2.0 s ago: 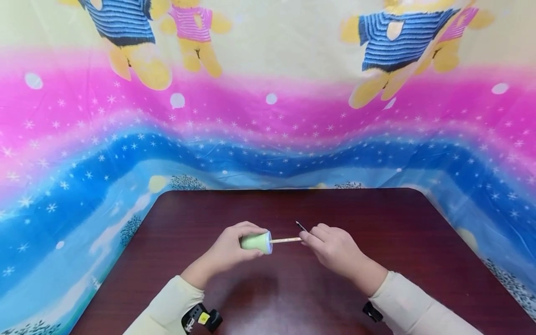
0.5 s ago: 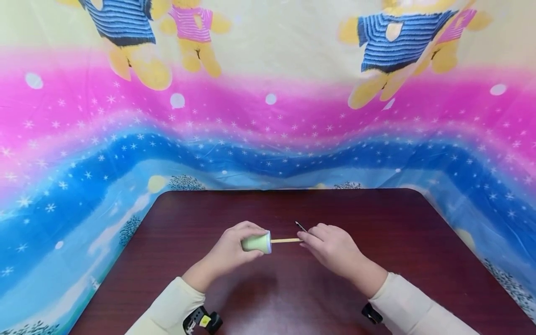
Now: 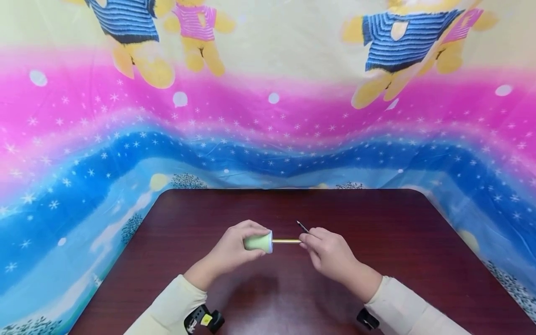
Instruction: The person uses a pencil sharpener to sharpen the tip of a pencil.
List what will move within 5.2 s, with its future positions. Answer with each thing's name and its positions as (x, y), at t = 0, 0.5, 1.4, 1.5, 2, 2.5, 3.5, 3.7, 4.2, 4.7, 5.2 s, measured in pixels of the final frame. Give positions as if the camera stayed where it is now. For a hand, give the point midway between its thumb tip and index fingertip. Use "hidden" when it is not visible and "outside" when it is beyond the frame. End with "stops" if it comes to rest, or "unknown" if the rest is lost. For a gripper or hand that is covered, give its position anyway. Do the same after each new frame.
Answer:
right hand: (302, 241) (303, 252) (304, 244) (303, 245) (301, 253) (298, 239) (304, 254) (306, 255) (301, 236) (303, 239) (303, 248)

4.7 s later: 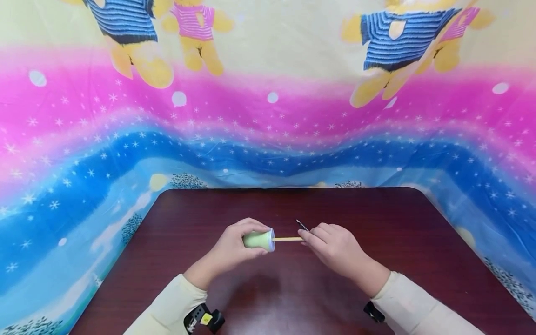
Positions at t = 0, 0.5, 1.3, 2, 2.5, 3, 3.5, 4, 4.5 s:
right hand: (303, 237) (303, 246) (305, 235) (304, 249) (301, 238) (306, 239) (303, 249) (303, 243) (306, 239)

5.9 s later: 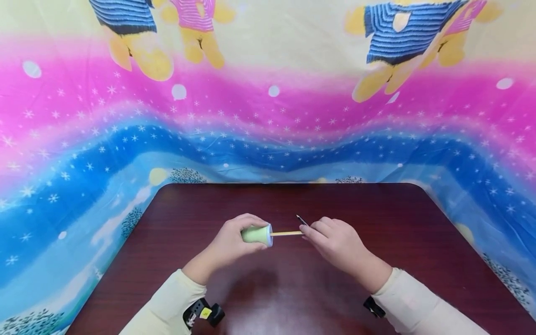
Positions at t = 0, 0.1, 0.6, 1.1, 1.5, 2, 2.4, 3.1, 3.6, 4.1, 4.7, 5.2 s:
right hand: (304, 232) (305, 233) (303, 240) (303, 244) (302, 244) (302, 230) (299, 239) (304, 253) (298, 231) (301, 236) (301, 246) (301, 243)

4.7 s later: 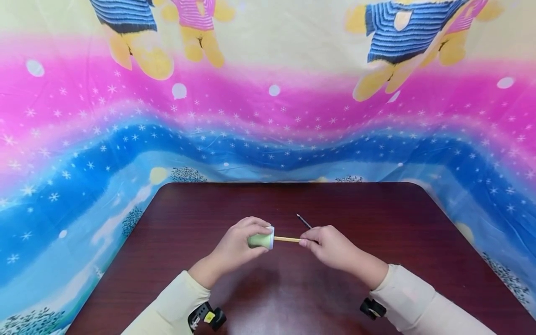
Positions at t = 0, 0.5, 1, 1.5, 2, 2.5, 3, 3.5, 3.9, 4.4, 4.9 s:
green pencil sharpener with pale blue top: (261, 239) (261, 238) (258, 235) (253, 229) (249, 227) (252, 228) (254, 227) (254, 226) (256, 225) stops
yellow wooden pencil: (291, 239) (291, 238) (290, 238) (296, 234) (302, 223) (308, 215) (317, 209) (324, 207) (326, 208) (327, 211) (328, 215)
left hand: (273, 241) (273, 240) (270, 237) (265, 231) (260, 228) stops
right hand: (302, 245) (302, 243) (308, 244) (315, 242) (319, 234) (325, 229) (330, 222) (336, 221) (338, 222) (338, 225) (338, 229)

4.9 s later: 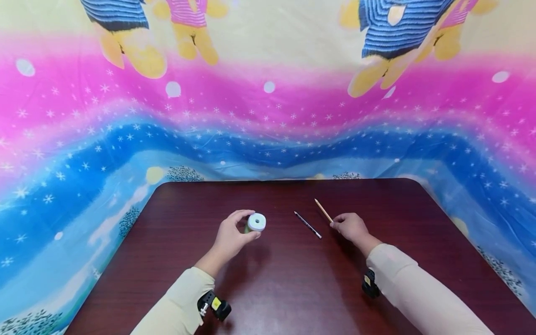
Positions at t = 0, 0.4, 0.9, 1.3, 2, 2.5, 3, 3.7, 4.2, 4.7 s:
green pencil sharpener with pale blue top: (255, 223) (256, 225) (257, 224) (259, 223) (261, 223) (262, 222) (261, 221) (263, 219) stops

